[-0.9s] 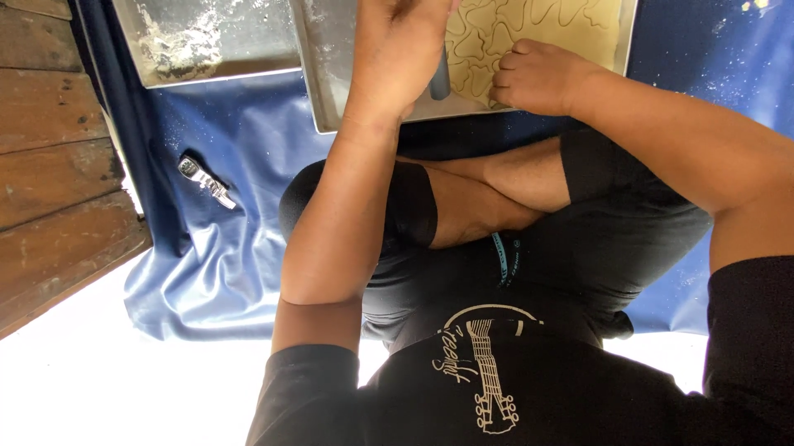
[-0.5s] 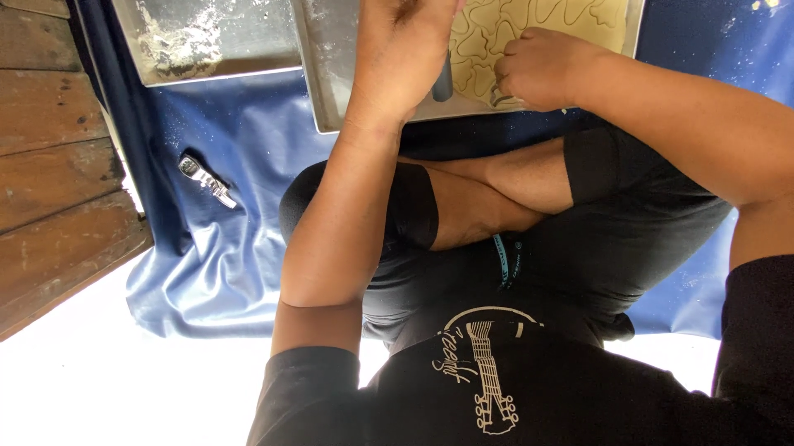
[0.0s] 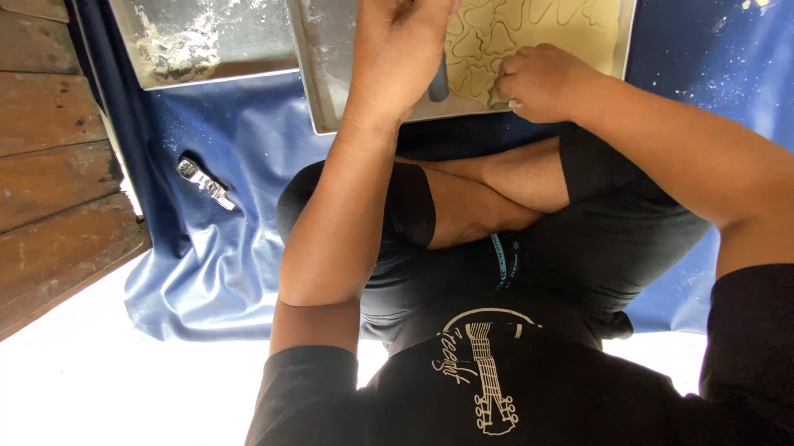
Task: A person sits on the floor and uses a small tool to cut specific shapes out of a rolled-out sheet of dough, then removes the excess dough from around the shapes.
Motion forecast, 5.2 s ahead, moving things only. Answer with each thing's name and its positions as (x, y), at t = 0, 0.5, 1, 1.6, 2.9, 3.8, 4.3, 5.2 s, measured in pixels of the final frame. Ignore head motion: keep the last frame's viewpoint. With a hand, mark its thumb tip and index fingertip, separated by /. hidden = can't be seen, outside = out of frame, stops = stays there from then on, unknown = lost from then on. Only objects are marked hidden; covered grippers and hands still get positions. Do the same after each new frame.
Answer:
gray rolling pin: (437, 43) (439, 41) (430, 30) (431, 29) (430, 37) (495, 389) (414, 34) (418, 34)
small metal cookie cutter: (499, 94) (493, 90) (551, 48) (550, 53) (541, 15) (558, 19) (555, 29) (550, 23)
left hand: outside/(448, 14) outside/(454, 17) outside/(450, 1) outside/(451, 5) outside/(442, 6) (375, 306)/(436, 327) (444, 19)/(464, 8) outside
right hand: (518, 97)/(508, 89) (500, 84)/(500, 81) (551, 45)/(556, 29) (542, 63)/(547, 34) (564, 36)/(573, 23) (527, 46)/(538, 14) (525, 58)/(536, 27) (534, 59)/(545, 13)

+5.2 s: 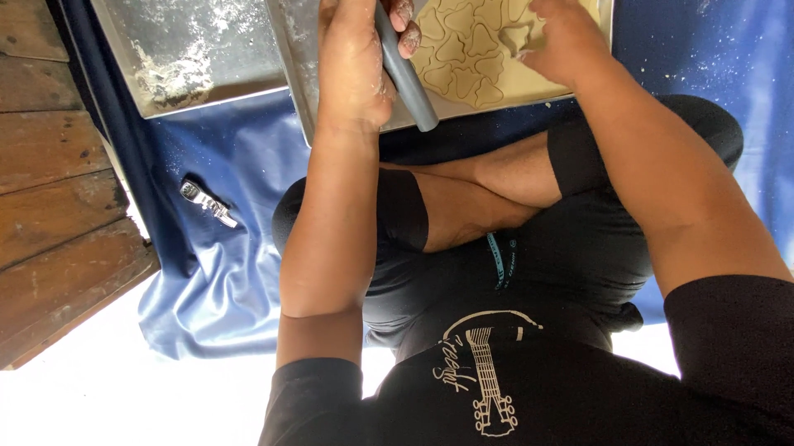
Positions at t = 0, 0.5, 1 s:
right hand: (525, 58)/(532, 12) (522, 55)/(520, 22) (520, 56)/(517, 24)

